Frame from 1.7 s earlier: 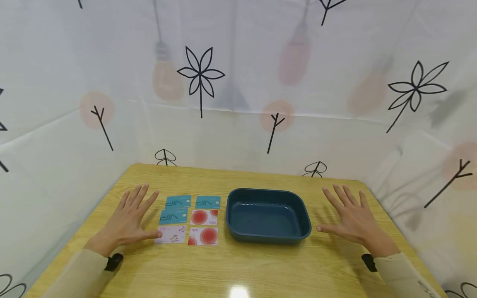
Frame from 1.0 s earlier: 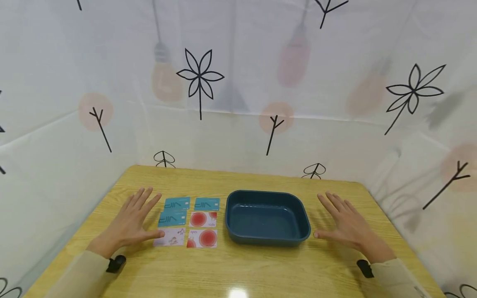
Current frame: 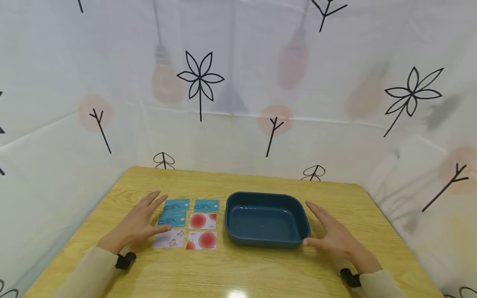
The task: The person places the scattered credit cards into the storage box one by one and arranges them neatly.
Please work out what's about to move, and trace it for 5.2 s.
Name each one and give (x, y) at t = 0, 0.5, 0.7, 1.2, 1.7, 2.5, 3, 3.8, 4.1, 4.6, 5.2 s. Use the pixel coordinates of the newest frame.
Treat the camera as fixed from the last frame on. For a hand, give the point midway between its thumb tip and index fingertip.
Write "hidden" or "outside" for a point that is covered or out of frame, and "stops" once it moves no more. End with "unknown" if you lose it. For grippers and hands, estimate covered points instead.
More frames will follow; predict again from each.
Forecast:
left hand: (175, 212) (177, 206) (178, 205) (179, 204) (181, 204) (183, 205) stops

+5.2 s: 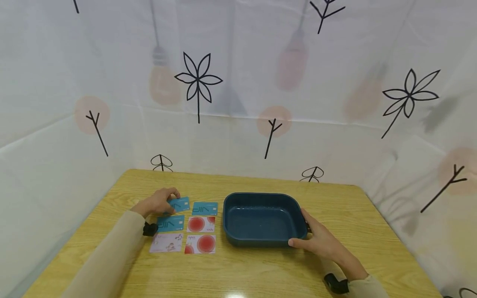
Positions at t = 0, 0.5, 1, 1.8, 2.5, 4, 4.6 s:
teal VIP card: (177, 204) (178, 203) (179, 204) (189, 194) (211, 190) (253, 196) (266, 201)
left hand: (183, 207) (185, 206) (185, 206) (195, 198) (219, 193) (259, 198) (272, 203)

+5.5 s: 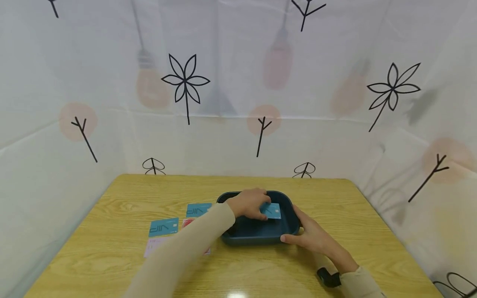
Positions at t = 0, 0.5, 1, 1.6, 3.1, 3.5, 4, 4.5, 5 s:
left hand: (276, 213) (277, 217) (277, 216) (275, 213) (227, 207) (217, 210) (209, 212) (206, 211) (204, 210)

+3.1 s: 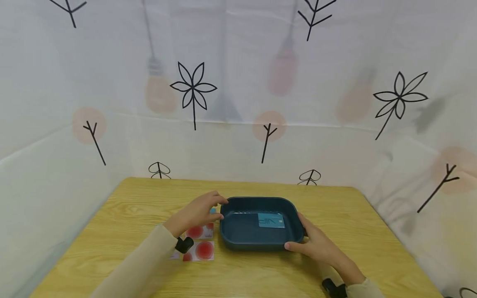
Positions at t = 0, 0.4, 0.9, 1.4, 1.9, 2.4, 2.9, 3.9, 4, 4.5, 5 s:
left hand: (232, 212) (221, 214) (214, 217) (210, 215) (208, 214) (208, 214) (208, 214) (208, 215) (210, 215) stops

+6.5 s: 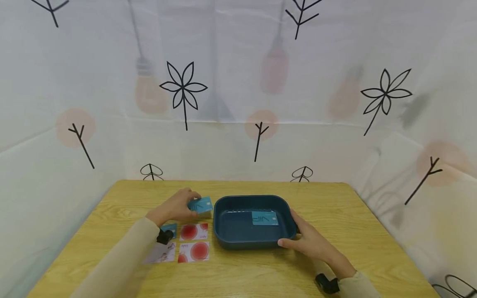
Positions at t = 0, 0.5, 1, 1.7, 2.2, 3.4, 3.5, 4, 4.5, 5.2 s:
teal VIP card: (200, 204) (201, 201) (209, 198) (223, 204) (232, 207) (241, 217) stops
left hand: (206, 208) (207, 203) (215, 200) (230, 205) (238, 209) (248, 219) stops

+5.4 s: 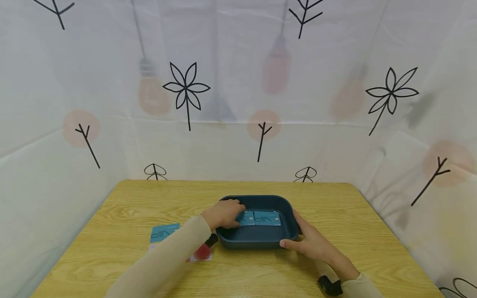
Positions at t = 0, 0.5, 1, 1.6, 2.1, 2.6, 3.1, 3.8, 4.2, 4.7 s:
left hand: (250, 220) (250, 220) (247, 218) (241, 222) (227, 222) (205, 224) (188, 227) (170, 233) stops

